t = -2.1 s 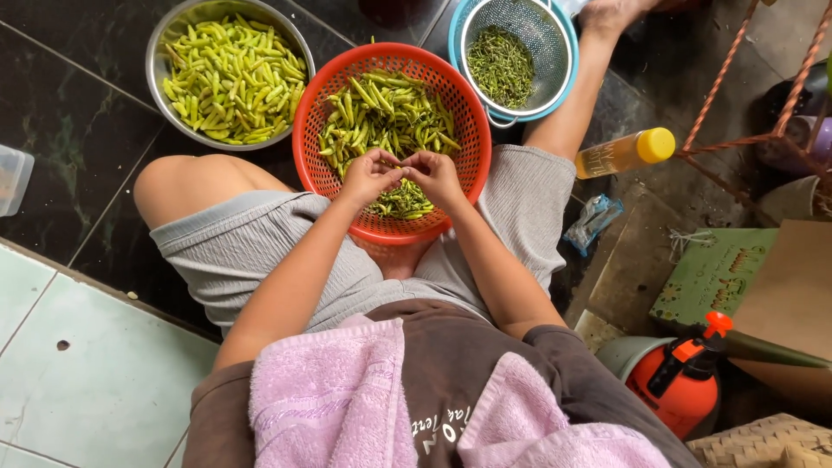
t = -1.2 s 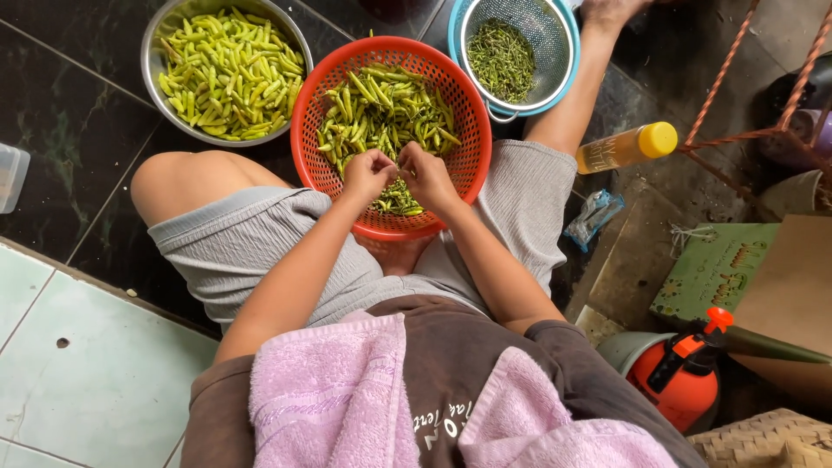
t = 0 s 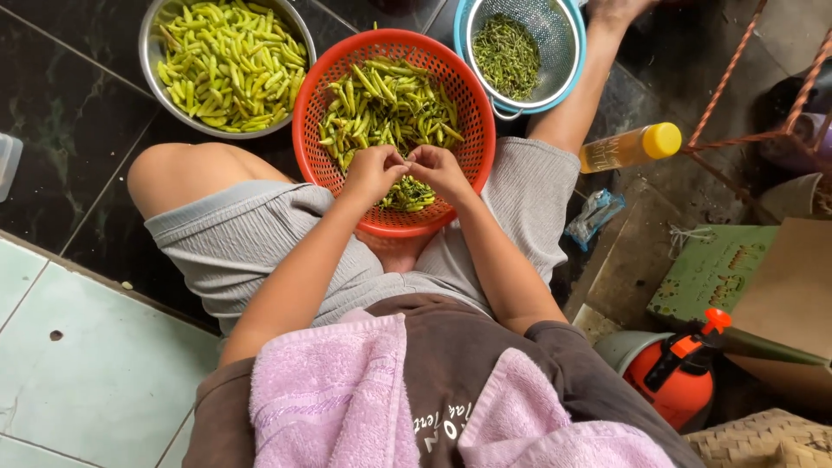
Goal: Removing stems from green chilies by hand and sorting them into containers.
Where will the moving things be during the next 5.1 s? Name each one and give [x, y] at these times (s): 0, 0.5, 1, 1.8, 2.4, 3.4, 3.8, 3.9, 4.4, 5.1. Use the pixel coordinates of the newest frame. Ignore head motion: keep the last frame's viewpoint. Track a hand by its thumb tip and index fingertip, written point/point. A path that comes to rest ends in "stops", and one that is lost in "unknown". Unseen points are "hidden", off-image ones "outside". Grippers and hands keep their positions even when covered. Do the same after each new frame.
handful of green chilies: [402, 164] [397, 168] [382, 161] [392, 163] [381, 160] [378, 152] [389, 172] [390, 169] [386, 159] [373, 160]
left hand: [405, 168]/[403, 164] [400, 176]/[400, 169] [386, 161]/[388, 156] [404, 170]/[401, 161] [394, 164]/[391, 158] [386, 153]/[389, 145] [397, 181]/[397, 170] [402, 179]/[399, 169] [398, 155]/[389, 150] [379, 149]/[378, 140]
right hand: [403, 167]/[406, 164] [404, 165]/[405, 167] [404, 202]/[402, 196] [402, 170]/[405, 175] [414, 203]/[409, 194] [396, 188]/[400, 175] [400, 176]/[404, 175] [401, 170]/[405, 171] [399, 163]/[402, 159] [393, 207]/[395, 197]

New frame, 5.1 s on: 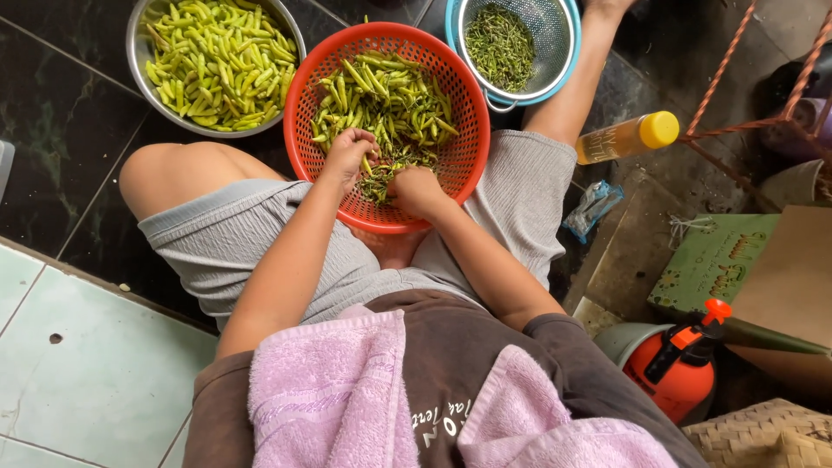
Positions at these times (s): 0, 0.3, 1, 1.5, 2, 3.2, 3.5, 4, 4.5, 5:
handful of green chilies: [368, 157] [367, 159] [378, 159] [381, 158] [379, 157] [374, 149] [377, 152] [377, 151] [382, 170] [280, 73]
left hand: [373, 146]/[372, 137] [375, 145]/[373, 137] [389, 149]/[384, 151] [390, 151]/[384, 153] [386, 150]/[380, 148] [382, 148]/[382, 144] [388, 151]/[385, 146] [389, 151]/[388, 146] [389, 178]/[389, 176] [293, 65]/[293, 65]
right hand: [390, 203]/[392, 194] [395, 209]/[393, 205] [397, 158]/[398, 153] [391, 153]/[393, 143] [391, 145]/[390, 140] [399, 161]/[402, 157] [393, 154]/[396, 153] [394, 151]/[396, 143] [389, 171]/[391, 173] [432, 161]/[426, 164]

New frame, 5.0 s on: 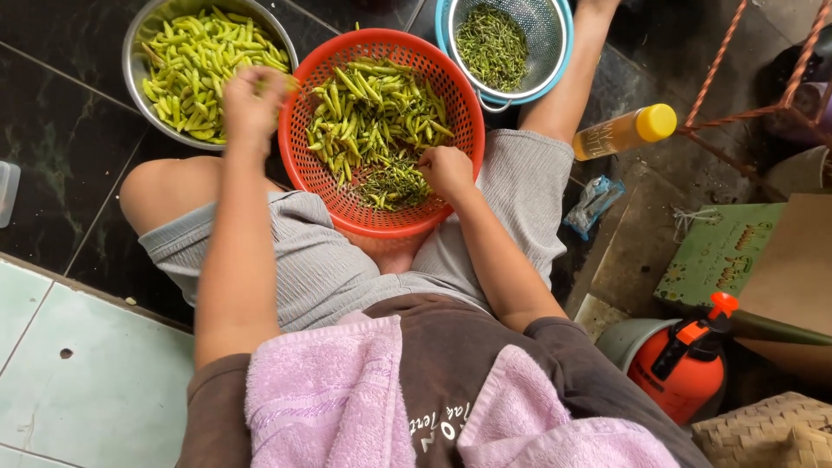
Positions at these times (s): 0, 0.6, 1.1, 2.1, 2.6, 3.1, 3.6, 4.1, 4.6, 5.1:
left hand: [283, 78]/[282, 77] [327, 123]/[313, 99] [403, 241]/[403, 220] [382, 204]/[377, 189] [370, 197]/[366, 189] [384, 161]/[371, 156] [372, 159]/[367, 161] [383, 171]/[382, 172] [382, 173]/[381, 174] [377, 178]/[379, 173]
right hand: [427, 165]/[421, 168] [406, 186]/[396, 177] [392, 151]/[402, 88] [400, 175]/[403, 152] [400, 172]/[404, 163] [384, 166]/[382, 162] [391, 162]/[393, 160] [388, 172]/[386, 181] [386, 167]/[386, 174] [391, 161]/[394, 169]

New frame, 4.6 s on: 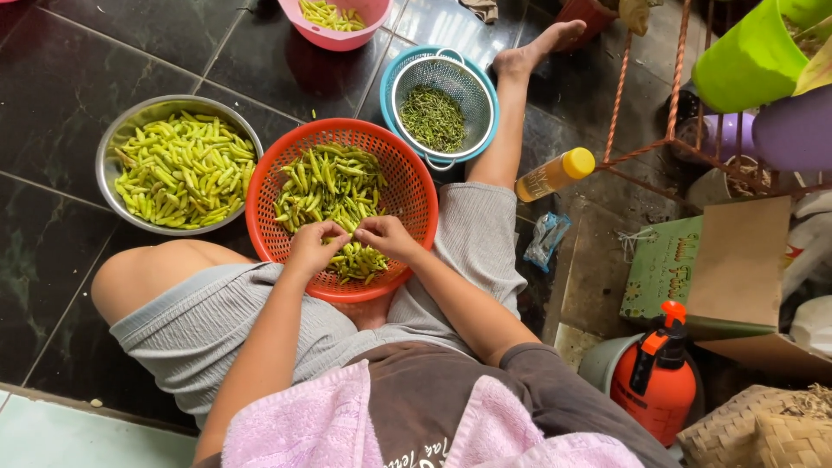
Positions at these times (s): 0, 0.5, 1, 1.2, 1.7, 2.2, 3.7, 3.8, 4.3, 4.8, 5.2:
handful of green chilies: [343, 238] [339, 241] [330, 231] [334, 235] [335, 233] [322, 229] [245, 185] [195, 163] hidden hidden hidden
handful of green chilies: hidden hidden hidden hidden hidden hidden hidden hidden [344, 235] [335, 233] [326, 225]
left hand: [351, 238]/[350, 239] [347, 244]/[348, 238] [339, 233]/[334, 224] [349, 240]/[341, 230] [346, 225]/[346, 222] [331, 216]/[330, 219] [238, 171]/[234, 172] [199, 151]/[197, 149] [351, 237]/[346, 227] [346, 234]/[344, 229] [333, 228]/[337, 222]
right hand: [354, 232]/[354, 238] [358, 227]/[362, 233] [368, 253]/[367, 232] [368, 242]/[369, 233] [346, 241]/[349, 236] [347, 242]/[354, 241] [369, 234]/[377, 234] [362, 242]/[381, 245] [354, 233]/[356, 230] [360, 226]/[360, 230] [348, 247]/[347, 246]

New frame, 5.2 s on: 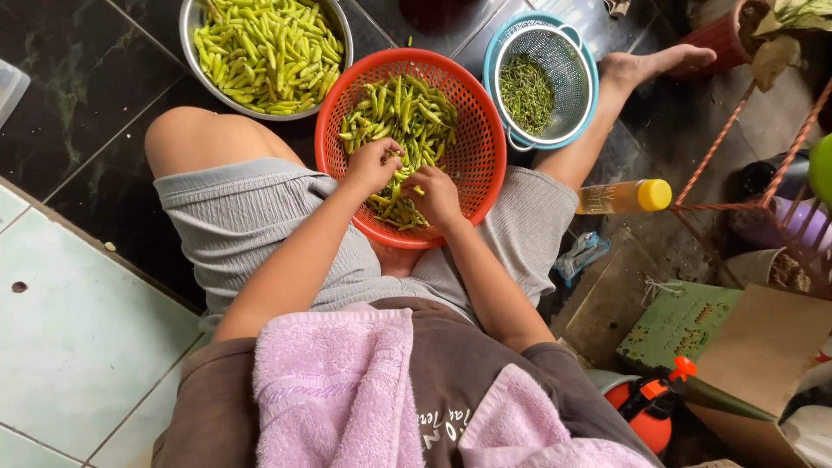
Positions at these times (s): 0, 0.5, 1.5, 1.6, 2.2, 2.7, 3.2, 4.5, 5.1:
handful of green chilies: [391, 156] [408, 175] [409, 171] [408, 171] [393, 158] [376, 141] [375, 138] [398, 177] [404, 180]
left hand: [396, 161]/[403, 156] [416, 173]/[415, 174] [421, 173]/[414, 173] [422, 175]/[416, 174] [401, 166]/[398, 151] [386, 143]/[383, 133] [384, 138]/[381, 130] [411, 185]/[408, 182] [412, 189]/[411, 180]
right hand: [404, 186]/[404, 185] [419, 170]/[420, 171] [422, 172]/[419, 168] [425, 169]/[422, 170] [420, 191]/[423, 184] [395, 183]/[403, 158] [398, 198]/[395, 171] [397, 222]/[399, 211] [416, 192]/[418, 190]

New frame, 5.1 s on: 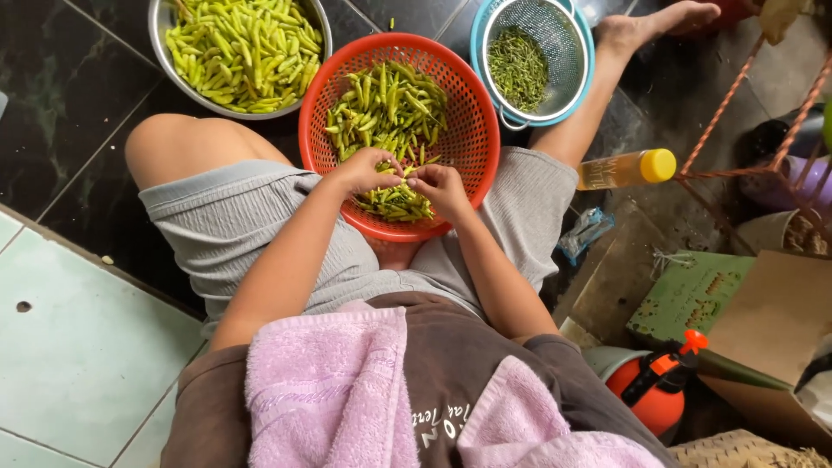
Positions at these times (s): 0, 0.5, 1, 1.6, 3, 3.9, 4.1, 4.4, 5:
handful of green chilies: [394, 172] [397, 167] [400, 166] [265, 28] hidden hidden hidden hidden hidden
handful of green chilies: hidden hidden hidden hidden [396, 157] [390, 157] [377, 148] [356, 135] [389, 155]
left hand: [403, 180]/[401, 172] [408, 172]/[409, 169] [413, 177]/[411, 162] [268, 19]/[263, 13] [397, 161]/[400, 154] [398, 162]/[400, 154] [386, 153]/[386, 147] [364, 131]/[364, 124] [400, 164]/[398, 150]
right hand: [407, 184]/[409, 181] [418, 164]/[416, 163] [415, 165]/[418, 167] [406, 196]/[409, 189] [406, 156]/[412, 160] [403, 151]/[402, 152] [395, 154]/[397, 161] [370, 175]/[376, 168] [401, 146]/[401, 151]

